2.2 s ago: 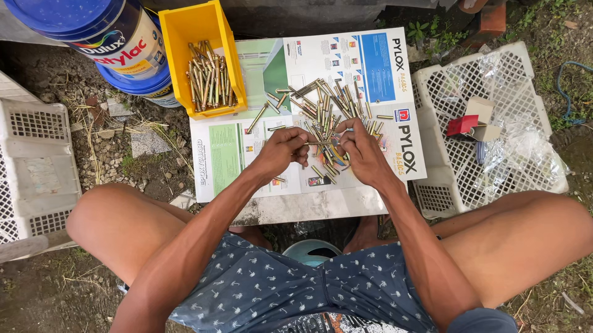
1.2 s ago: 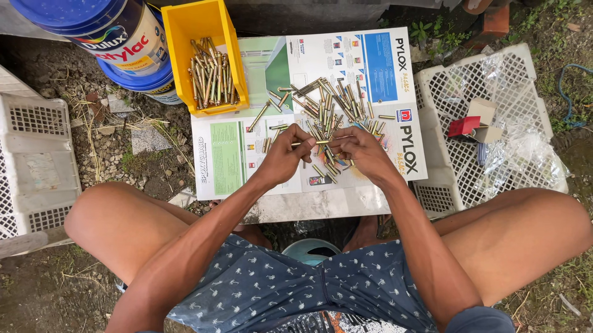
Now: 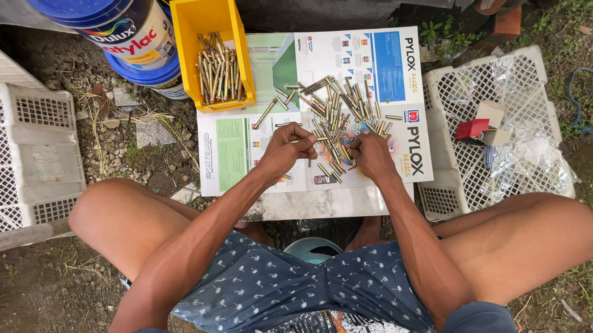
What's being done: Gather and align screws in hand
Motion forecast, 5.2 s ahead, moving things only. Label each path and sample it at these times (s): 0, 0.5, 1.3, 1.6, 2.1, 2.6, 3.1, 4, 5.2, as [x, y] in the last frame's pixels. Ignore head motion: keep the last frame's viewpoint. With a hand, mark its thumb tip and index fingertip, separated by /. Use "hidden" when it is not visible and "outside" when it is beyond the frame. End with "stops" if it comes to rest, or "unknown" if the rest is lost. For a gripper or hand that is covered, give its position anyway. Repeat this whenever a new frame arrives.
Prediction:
small hex nut: hidden [345, 138] [325, 139] [326, 139] [326, 141] [327, 142] [328, 144] [326, 143] [330, 147]
right hand: [354, 151]/[354, 147] [348, 143]/[349, 144] [330, 140]/[328, 138] [330, 140]/[328, 137] [347, 142]/[335, 128] [339, 140]/[332, 125] [329, 146]/[332, 125] [332, 139]/[331, 130] [325, 149]/[334, 156]

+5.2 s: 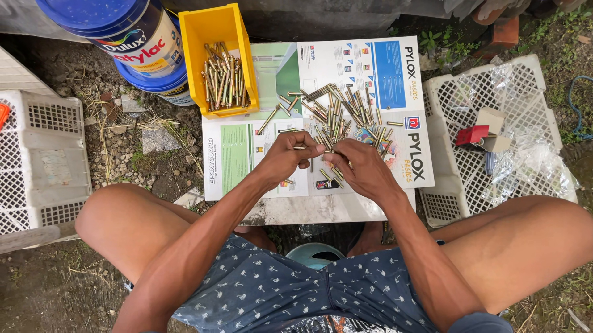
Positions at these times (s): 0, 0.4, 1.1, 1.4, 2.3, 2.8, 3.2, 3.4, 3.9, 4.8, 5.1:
brass-colored anchor bolt: [315, 150] [307, 150] [293, 155] [293, 154] [295, 153] [298, 154] [301, 152] [303, 151] [303, 150] [287, 138] [272, 142]
small hex nut: [332, 152] [326, 152] [314, 155] [309, 156] hidden hidden hidden hidden hidden hidden hidden
left hand: [324, 148]/[319, 152] [317, 148]/[312, 153] [303, 150]/[300, 158] [297, 148]/[294, 157] [295, 147]/[297, 147] [298, 147]/[302, 143] [302, 143]/[303, 139] [303, 142]/[304, 138] [302, 141]/[304, 138] [288, 136]/[287, 133] [270, 131]/[273, 136]
right hand: [327, 154]/[336, 160] [316, 168]/[329, 148] [306, 158]/[314, 167] [302, 163]/[309, 141] [307, 155]/[312, 162] [310, 156]/[315, 163] [314, 148]/[318, 165] [313, 155]/[322, 162] [319, 147]/[330, 170] [309, 140]/[309, 163] [297, 158]/[295, 176]

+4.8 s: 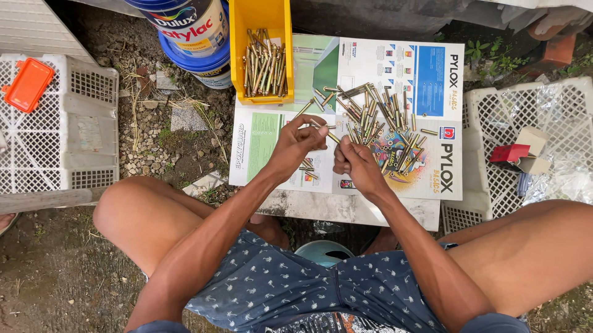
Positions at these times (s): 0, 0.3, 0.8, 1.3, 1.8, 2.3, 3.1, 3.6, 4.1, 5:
brass-colored anchor bolt: [325, 131] [306, 134] hidden hidden hidden hidden hidden hidden hidden hidden
left hand: [327, 130]/[325, 127] [307, 123]/[307, 129] [271, 76]/[274, 71] [294, 100]/[295, 102] [316, 153]/[314, 148] [331, 149]/[329, 151] [333, 159]/[339, 148] [334, 158]/[340, 148] [333, 155]/[338, 145] [327, 162]/[331, 150]
right hand: [346, 136]/[343, 160] [331, 153]/[325, 171] [349, 159]/[350, 162] [376, 150]/[374, 150] [377, 153]/[377, 152] [389, 155]/[387, 154] [371, 186]/[360, 168] [364, 186]/[362, 167] [368, 170]/[365, 148] [360, 184]/[357, 171]

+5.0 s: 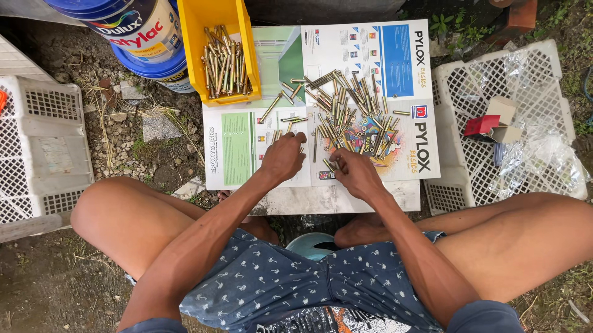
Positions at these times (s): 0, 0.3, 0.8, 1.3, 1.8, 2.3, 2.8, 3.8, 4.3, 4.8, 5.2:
brass-colored anchor bolt: hidden hidden hidden hidden [310, 120] [311, 137] [315, 142] [319, 132] [329, 137] [321, 136] [316, 128]
left hand: [301, 155]/[304, 142] [304, 153]/[305, 141] [299, 147]/[299, 136] [306, 150]/[306, 140] [309, 128]/[312, 127] [312, 141]/[319, 134] [319, 137]/[324, 144] [306, 126]/[314, 131] [324, 136]/[331, 140] [319, 133]/[322, 134] [316, 128]/[318, 127]
right hand: [338, 173]/[333, 161] [339, 158]/[338, 148] [344, 147]/[349, 140] [345, 132]/[354, 130] [325, 147]/[326, 140] [333, 138]/[329, 132] [321, 145]/[319, 138] [338, 127]/[339, 121] [320, 142]/[329, 121] [373, 124]/[370, 117] [356, 144]/[354, 141]

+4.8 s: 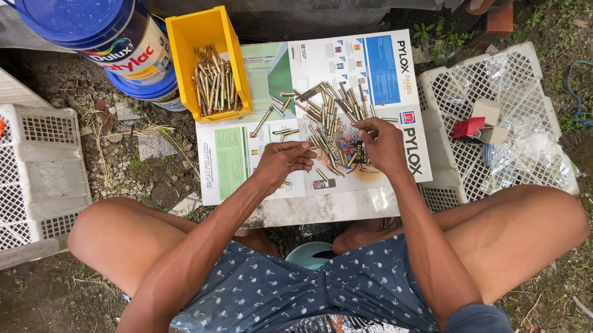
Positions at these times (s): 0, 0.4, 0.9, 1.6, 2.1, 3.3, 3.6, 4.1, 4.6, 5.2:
small hex nut: hidden hidden hidden hidden hidden [328, 147] [319, 150] stops
right hand: [361, 133]/[358, 126] [347, 153]/[344, 150] [338, 152]/[336, 149] [335, 152]/[337, 147] [337, 149]/[334, 146] [327, 150]/[329, 144] [318, 154]/[318, 146] [317, 157]/[317, 144] [316, 155]/[317, 148] [319, 150]/[318, 147]

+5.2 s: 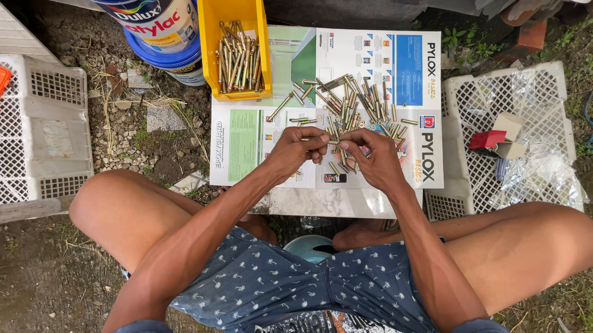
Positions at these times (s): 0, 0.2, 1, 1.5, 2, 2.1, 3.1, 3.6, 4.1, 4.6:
brass-colored anchor bolt: [324, 142] [324, 143] [327, 146] [327, 147] [328, 147] [328, 148] [326, 149] [324, 150] [324, 152] [318, 152]
left hand: [329, 139]/[333, 139] [329, 140]/[332, 141] [330, 143]/[335, 144] [332, 143]/[335, 146] [331, 143]/[333, 145] [331, 144]/[334, 146] [332, 146]/[333, 149] [332, 147]/[333, 149] [332, 150]/[335, 152] [324, 152]/[325, 148]
right hand: [342, 142]/[341, 139] [344, 139]/[339, 148] [335, 158]/[344, 131] [332, 164]/[345, 141] [337, 154]/[344, 144] [337, 153]/[345, 153] [344, 145]/[338, 173] [344, 144]/[340, 173] [341, 144]/[345, 173] [334, 142]/[344, 168]

